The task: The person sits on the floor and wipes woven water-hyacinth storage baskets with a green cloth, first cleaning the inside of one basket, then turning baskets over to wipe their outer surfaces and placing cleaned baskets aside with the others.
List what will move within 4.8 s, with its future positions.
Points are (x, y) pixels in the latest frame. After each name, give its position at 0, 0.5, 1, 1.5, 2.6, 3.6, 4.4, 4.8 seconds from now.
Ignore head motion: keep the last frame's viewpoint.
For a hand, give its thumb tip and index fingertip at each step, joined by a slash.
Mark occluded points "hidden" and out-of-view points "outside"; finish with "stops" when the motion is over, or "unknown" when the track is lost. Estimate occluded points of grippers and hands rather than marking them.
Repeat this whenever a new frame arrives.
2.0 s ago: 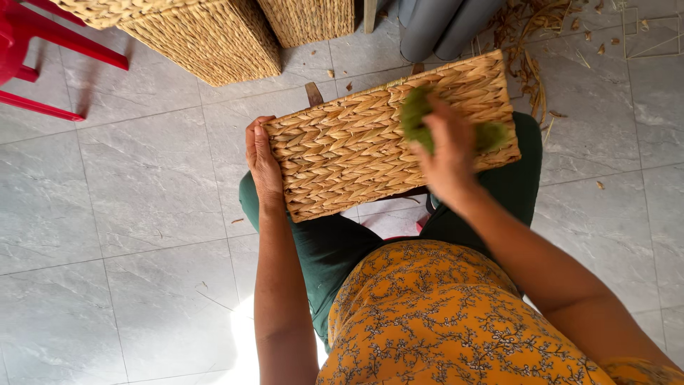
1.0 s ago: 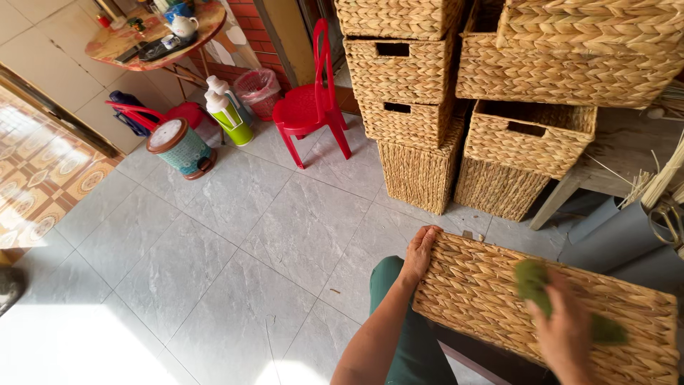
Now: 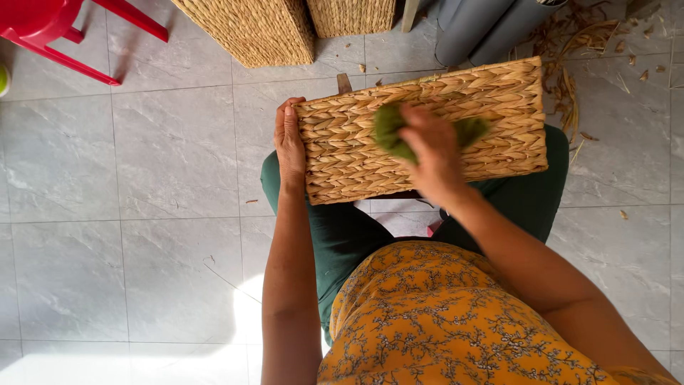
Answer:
woven water-hyacinth basket: (420, 130) (422, 135) (416, 135) (417, 136) (415, 138) (404, 130) (457, 157) (457, 192)
green cloth: (404, 128) (429, 179) (377, 170) (468, 111) (536, 87) (537, 146) (664, 154) (575, 209)
left hand: (288, 109)/(304, 102) (288, 113)/(303, 106) (285, 111)/(301, 103) (288, 111)/(304, 103) (286, 112)/(302, 102) (438, 63)/(443, 45) (541, 63)/(499, 86) (355, 134)/(344, 160)
right hand: (393, 159)/(398, 140) (451, 191)/(446, 186) (376, 201)/(378, 176) (473, 128)/(477, 114) (526, 115)/(539, 94) (536, 167)/(548, 146) (662, 171)/outside (571, 209)/(574, 184)

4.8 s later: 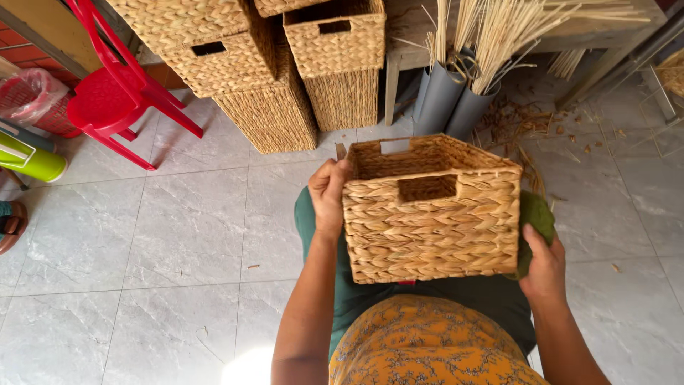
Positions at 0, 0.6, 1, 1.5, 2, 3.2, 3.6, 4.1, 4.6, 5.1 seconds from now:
woven water-hyacinth basket: (431, 212) (425, 213) (430, 216) (437, 209) (441, 211) (438, 207) (444, 208) (437, 205) stops
green cloth: (537, 227) (348, 248) (491, 204) (368, 237) (492, 220) (369, 265) (475, 246) (381, 262) (486, 233) (360, 252)
left hand: (344, 162)/(337, 185) (332, 174)/(335, 196) (339, 170)/(346, 190) (342, 163)/(351, 184) (349, 165)/(360, 184) (340, 163)/(352, 182) (349, 166)/(362, 185) (340, 164)/(354, 181) (344, 170)/(359, 189) (331, 171)/(348, 187)
right hand: (532, 225)/(530, 208) (373, 274)/(355, 257) (503, 230)/(497, 216) (386, 267)/(366, 249) (502, 245)/(497, 233) (388, 296)/(372, 279) (496, 261)/(491, 259) (396, 294)/(385, 274) (498, 255)/(495, 247) (375, 286)/(367, 261)

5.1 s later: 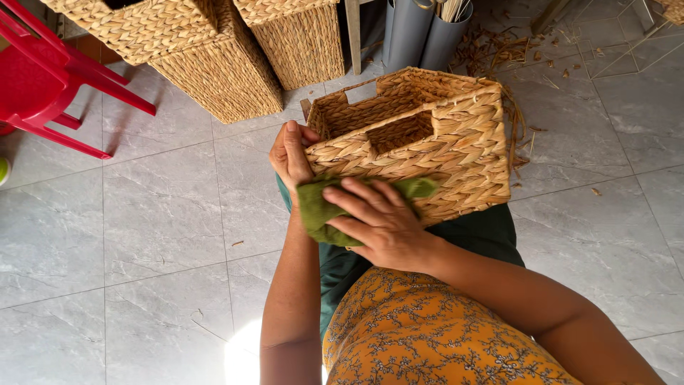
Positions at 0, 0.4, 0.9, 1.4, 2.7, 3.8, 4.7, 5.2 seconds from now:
woven water-hyacinth basket: (408, 152) (408, 155) (411, 147) (412, 151) (401, 150) (416, 139) (390, 146) (387, 149)
green cloth: (333, 210) (445, 139) (352, 217) (470, 177) (502, 173) (547, 154) (307, 159) (431, 96)
left hand: (286, 124)/(311, 140) (299, 122)/(321, 140) (295, 115)/(316, 133) (298, 115)/(322, 133) (463, 105)/(452, 85) (247, 98)/(268, 120) (274, 124)/(282, 136) (277, 122)/(284, 134)
right hand: (354, 242)/(341, 217) (469, 163)/(457, 157) (380, 246)/(363, 234) (499, 186)/(487, 190) (510, 191)/(514, 168) (554, 133)/(549, 118) (334, 174)/(309, 162) (429, 125)/(432, 103)

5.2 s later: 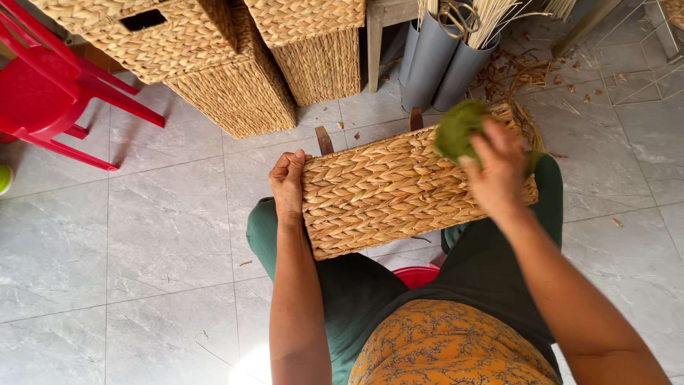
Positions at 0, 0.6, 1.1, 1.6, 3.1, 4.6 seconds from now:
green cloth: (465, 133) (387, 155) (377, 191) (430, 202) (354, 209) (465, 160)
right hand: (461, 162)/(467, 140) (423, 173)/(403, 160) (392, 224)/(382, 208) (456, 223)/(445, 213) (365, 245)/(352, 219) (489, 182)/(470, 172)

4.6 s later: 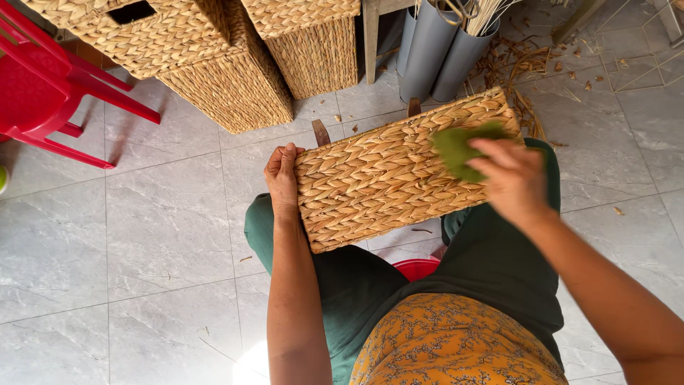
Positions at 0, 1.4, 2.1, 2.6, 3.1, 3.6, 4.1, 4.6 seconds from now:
woven water-hyacinth basket: (406, 171) (398, 163) (401, 175) (455, 172) (435, 182) (433, 177) (441, 170) (437, 178)
green cloth: (465, 151) (493, 153) (561, 177) (567, 188) (505, 176) (464, 172) (359, 250) (526, 178)
left hand: (290, 145)/(300, 155) (371, 107)/(368, 107) (460, 104)/(436, 114) (340, 132)/(348, 145) (334, 150)/(332, 173) stops
right hand: (490, 174)/(470, 163) (517, 181)/(501, 163) (576, 191)/(583, 163) (580, 193)/(581, 162) (495, 234)/(506, 210) (489, 208)/(478, 196) (383, 291)/(371, 275) (519, 220)/(522, 203)

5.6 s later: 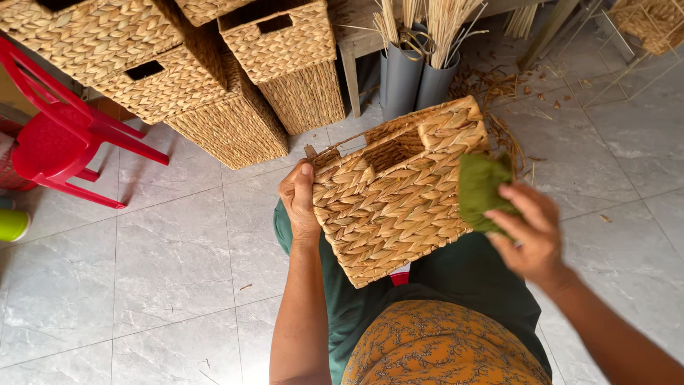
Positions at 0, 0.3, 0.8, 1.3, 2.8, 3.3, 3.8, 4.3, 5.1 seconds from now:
woven water-hyacinth basket: (398, 190) (399, 185) (406, 186) (397, 197) (382, 182) (367, 189) stops
green cloth: (484, 192) (377, 234) (494, 194) (517, 197) (319, 173) (437, 116) (318, 187) (401, 164) (443, 161)
left hand: (306, 166)/(309, 190) (295, 162)/(300, 186) (328, 151)/(335, 151) (401, 138)/(386, 139) (276, 166)/(279, 154) stops
right hand: (485, 233)/(486, 215) (382, 279)/(376, 257) (498, 225)/(497, 216) (534, 194)/(531, 179) (334, 203)/(326, 185) (440, 149)/(432, 135) (346, 204)/(335, 202) (404, 192)/(396, 186) (447, 187)/(435, 181)

